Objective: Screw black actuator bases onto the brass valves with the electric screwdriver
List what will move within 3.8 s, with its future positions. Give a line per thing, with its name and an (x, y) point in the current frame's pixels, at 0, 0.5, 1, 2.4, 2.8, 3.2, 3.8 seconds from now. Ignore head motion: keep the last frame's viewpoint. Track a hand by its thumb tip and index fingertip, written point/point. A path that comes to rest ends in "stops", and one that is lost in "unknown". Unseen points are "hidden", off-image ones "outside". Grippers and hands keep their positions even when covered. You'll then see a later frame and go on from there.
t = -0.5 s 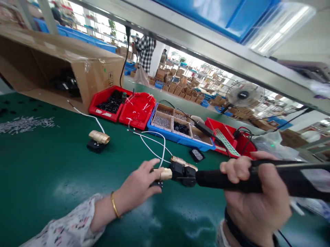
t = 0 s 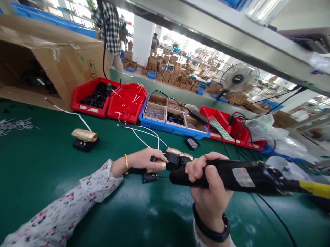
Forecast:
black electric screwdriver: (229, 176) (222, 169) (218, 166) (184, 167) (178, 166) (176, 166) (163, 165)
right hand: (208, 164)/(209, 158) (202, 158)/(204, 153) (202, 158)/(203, 153) (169, 159)/(173, 150) (166, 161)/(170, 152) (169, 160)/(171, 152) (159, 164)/(161, 157)

